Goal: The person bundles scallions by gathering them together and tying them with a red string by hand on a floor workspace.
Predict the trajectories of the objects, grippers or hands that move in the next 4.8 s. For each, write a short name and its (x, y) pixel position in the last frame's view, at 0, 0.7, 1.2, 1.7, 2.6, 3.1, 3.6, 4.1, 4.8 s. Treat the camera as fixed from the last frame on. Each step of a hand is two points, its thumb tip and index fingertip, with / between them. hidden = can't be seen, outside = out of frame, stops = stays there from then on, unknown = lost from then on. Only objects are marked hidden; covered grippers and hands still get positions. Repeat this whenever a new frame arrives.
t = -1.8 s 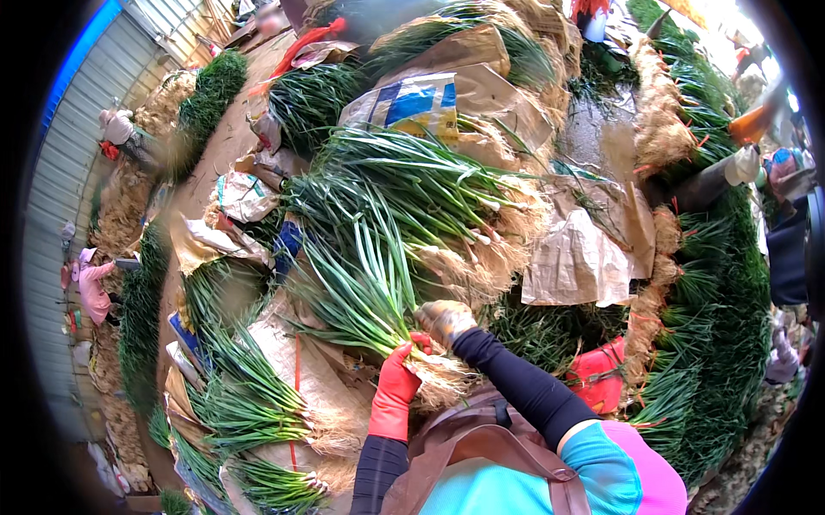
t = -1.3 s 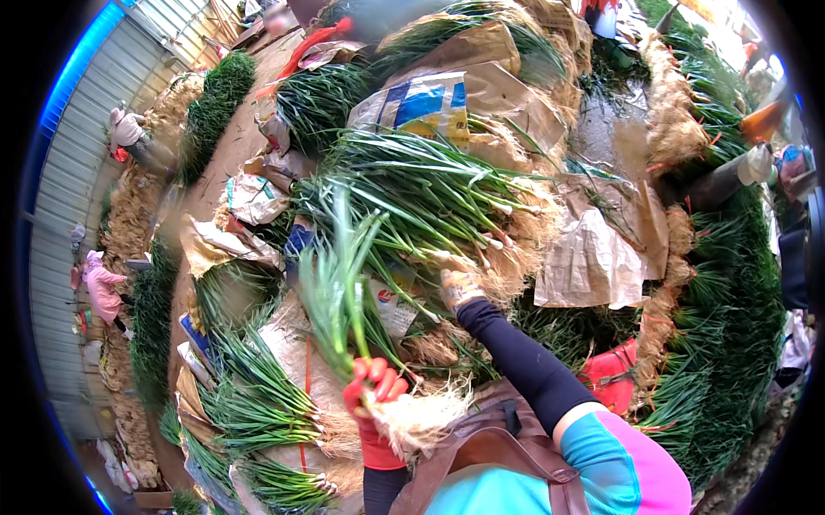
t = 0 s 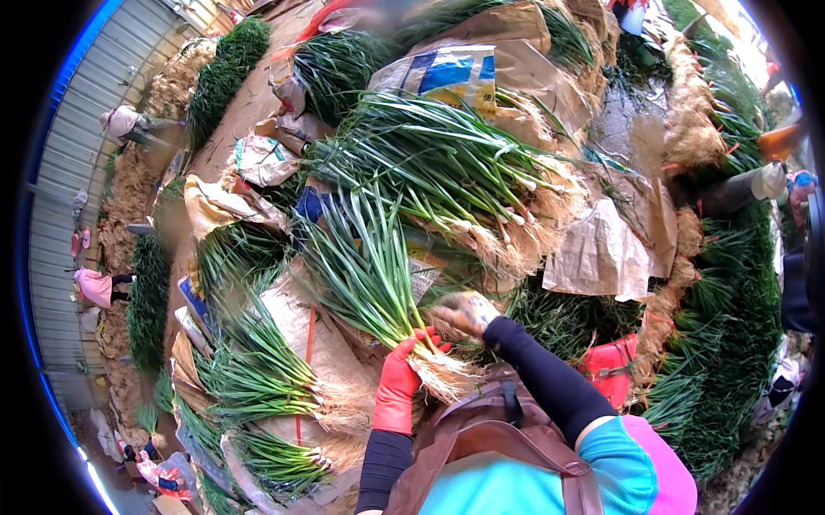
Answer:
bunch of green scallions: (380, 299) (382, 301) (373, 299) (372, 295) (376, 285) (367, 300) (290, 341) (319, 352) (377, 330)
left hand: (413, 339)/(425, 333) (418, 350)/(428, 346) (417, 349)/(420, 344) (397, 326)/(409, 304) (392, 322)/(404, 304) (374, 334)/(387, 299) (341, 388)/(324, 352) (353, 388)/(351, 351) (418, 380)/(423, 361)
right hand: (435, 313)/(442, 310) (419, 306)/(421, 313) (487, 334)/(485, 333) (459, 251)/(463, 253) (419, 302)/(416, 290) (432, 261)/(438, 260) (398, 219)/(402, 196) (478, 204)/(474, 207) (426, 347)/(416, 328)

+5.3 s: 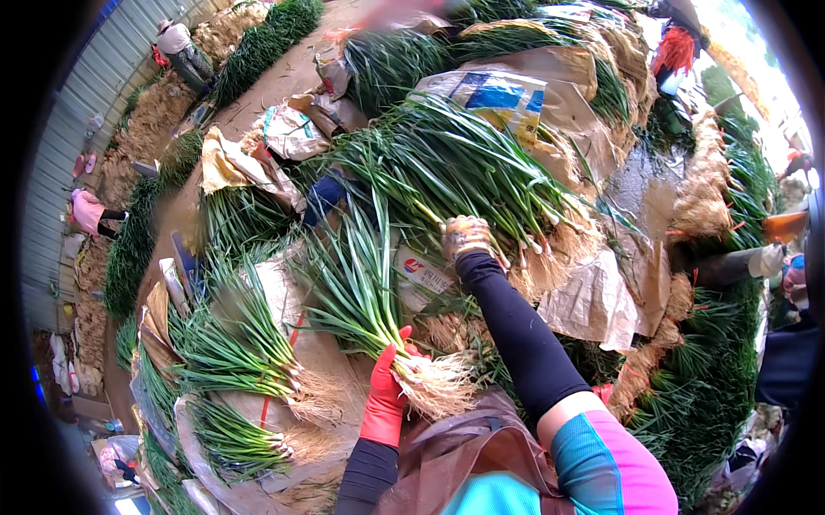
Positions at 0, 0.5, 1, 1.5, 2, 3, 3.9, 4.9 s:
bunch of green scallions: (369, 306) (379, 315) (375, 321) (368, 322) (369, 320) (365, 343) (364, 347) (366, 302)
left hand: (391, 344)/(409, 330) (410, 360)/(427, 354) (393, 367)/(410, 356) (397, 373)/(414, 359) (410, 374)/(426, 362) (416, 405)/(416, 400) (401, 423)/(404, 414) (391, 341)/(400, 331)
right hand: (442, 228)/(453, 230) (436, 335)/(443, 331) (437, 340)/(427, 336) (391, 328)/(393, 305) (390, 322)/(403, 315) (362, 294)/(372, 289) (398, 181)/(405, 185) (400, 282)/(410, 283)

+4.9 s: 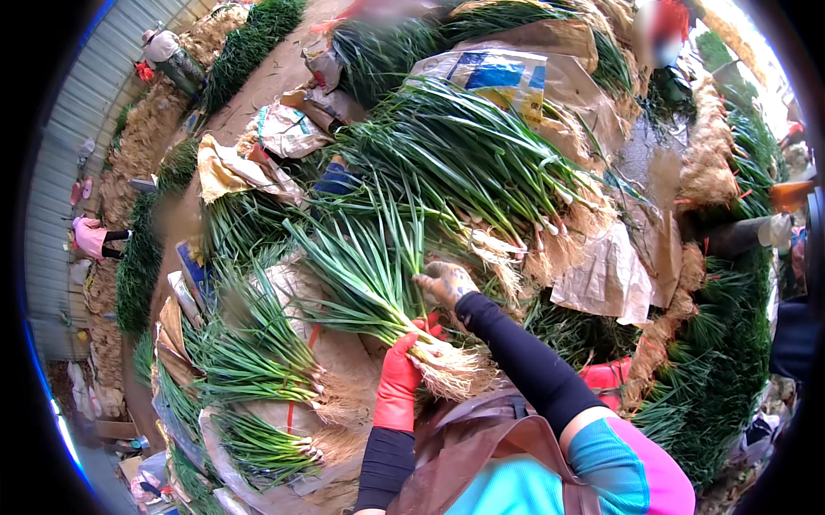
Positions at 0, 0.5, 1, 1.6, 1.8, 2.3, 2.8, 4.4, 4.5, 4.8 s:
bunch of green scallions: (384, 299) (382, 306) (379, 290) (385, 303) (389, 299) (380, 308) (383, 299) (372, 334) (374, 335) (388, 327)
left hand: (413, 336)/(421, 325) (403, 346)/(410, 333) (412, 326)/(422, 309) (410, 342)/(420, 330) (414, 350)/(424, 336) (397, 349)/(411, 320) (411, 333)/(418, 317) (390, 384)/(402, 347) (395, 381)/(407, 349) (395, 388)/(408, 371)
right hand: (417, 275)/(427, 274) (410, 321)/(411, 308) (459, 233)/(467, 231) (439, 295)/(447, 290) (415, 265)/(419, 268) (463, 226)/(471, 217) (479, 338)/(479, 337) (470, 281)/(475, 285) (465, 298)/(472, 300) (478, 289)/(470, 276)

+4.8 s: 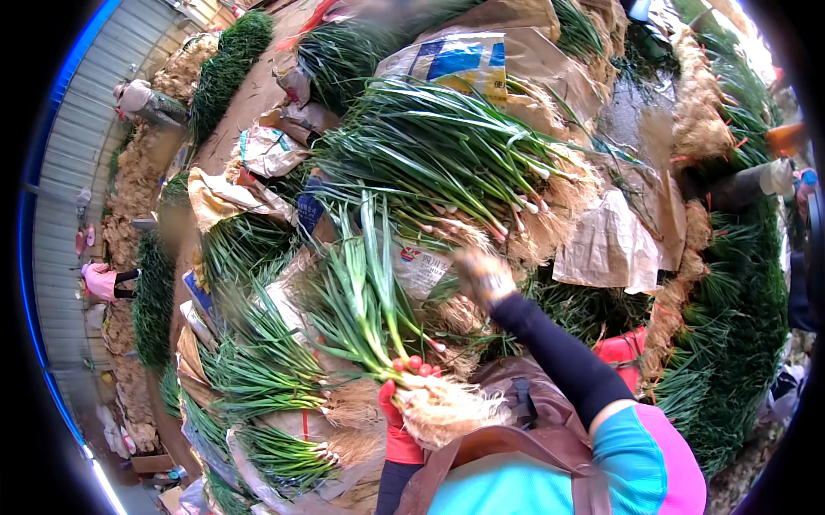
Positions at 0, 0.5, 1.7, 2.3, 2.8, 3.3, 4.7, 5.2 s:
bunch of green scallions: (371, 328) (379, 335) (393, 328) (387, 322) (393, 326) (392, 318) (389, 326) (378, 324)
left hand: (385, 387)/(396, 369) (408, 388)/(426, 361) (422, 381)/(441, 366) (442, 377)/(449, 365) (447, 375)/(448, 364) (447, 378)/(454, 372) (401, 383)/(422, 357) (394, 381)/(416, 348)
right hand: (462, 279)/(451, 267) (476, 339)/(480, 332) (437, 346)/(442, 349) (410, 320)/(421, 310) (422, 326)/(418, 321) (421, 350)/(426, 341) (428, 328)/(426, 328) (467, 268)/(478, 264)

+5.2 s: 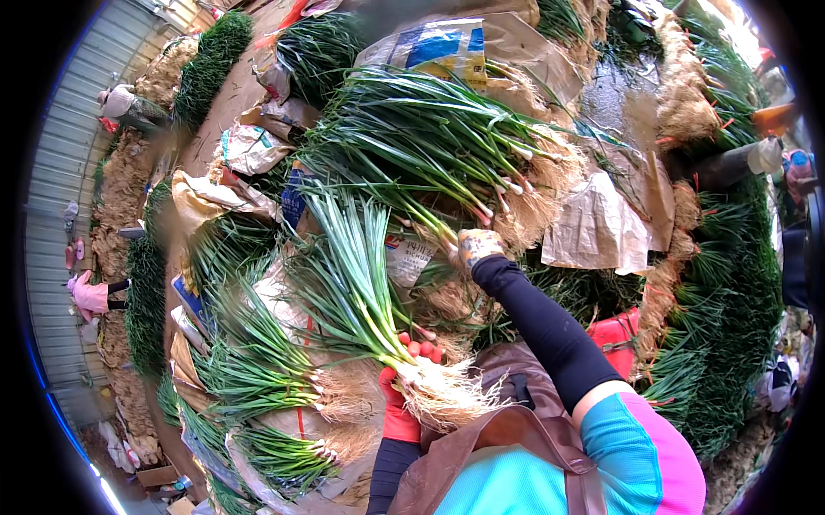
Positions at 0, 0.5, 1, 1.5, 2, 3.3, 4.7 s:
bunch of green scallions: (367, 312) (386, 303) (385, 301) (368, 310) (377, 309) (355, 296) (361, 309)
left hand: (387, 370)/(407, 335) (397, 365)/(423, 336) (390, 369)/(416, 342) (381, 381)/(405, 339) (394, 374)/(422, 343) (376, 353)/(402, 319) (381, 368)/(407, 332)
right hand: (455, 252)/(467, 247) (451, 327)/(441, 304) (430, 295)/(426, 290) (454, 286)/(436, 288) (405, 307)/(404, 310) (437, 333)/(436, 329) (487, 314)/(487, 305)

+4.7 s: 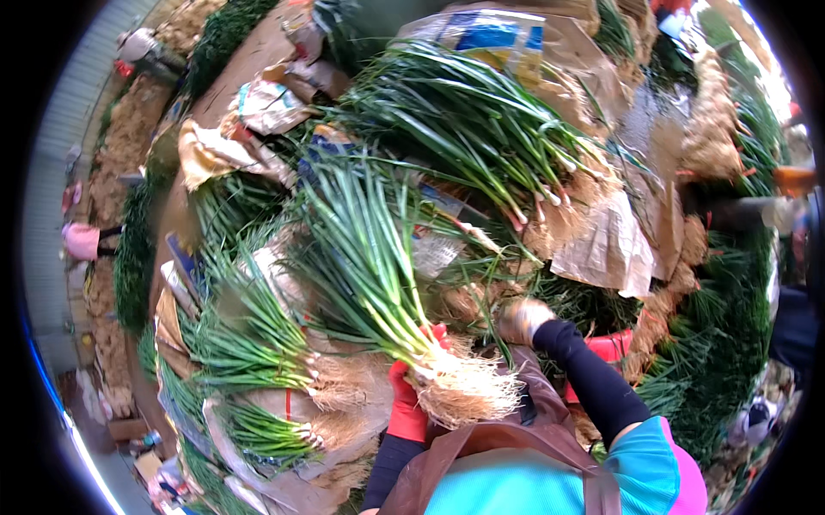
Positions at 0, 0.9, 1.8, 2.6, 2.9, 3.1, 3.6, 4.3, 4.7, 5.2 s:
bunch of green scallions: (384, 294) (390, 293) (396, 291) (412, 263) (415, 278) (410, 276) (402, 326) (253, 350) (265, 339) (263, 343)
left hand: (397, 363)/(428, 326) (403, 360)/(437, 331) (406, 360)/(440, 331) (471, 320)/(483, 294) (476, 319)/(485, 306) (478, 324)/(489, 317) (481, 375)/(497, 358) (294, 358)/(299, 351) (316, 367)/(323, 366) (306, 370)/(313, 371)
right hand: (504, 318)/(505, 309) (421, 289)/(420, 296) (426, 288)/(427, 277) (552, 281)/(555, 246) (490, 328)/(484, 310) (477, 305)/(479, 271) (495, 354)/(483, 303) (299, 358)/(286, 337) (323, 350)/(316, 334) (331, 360)/(314, 349)

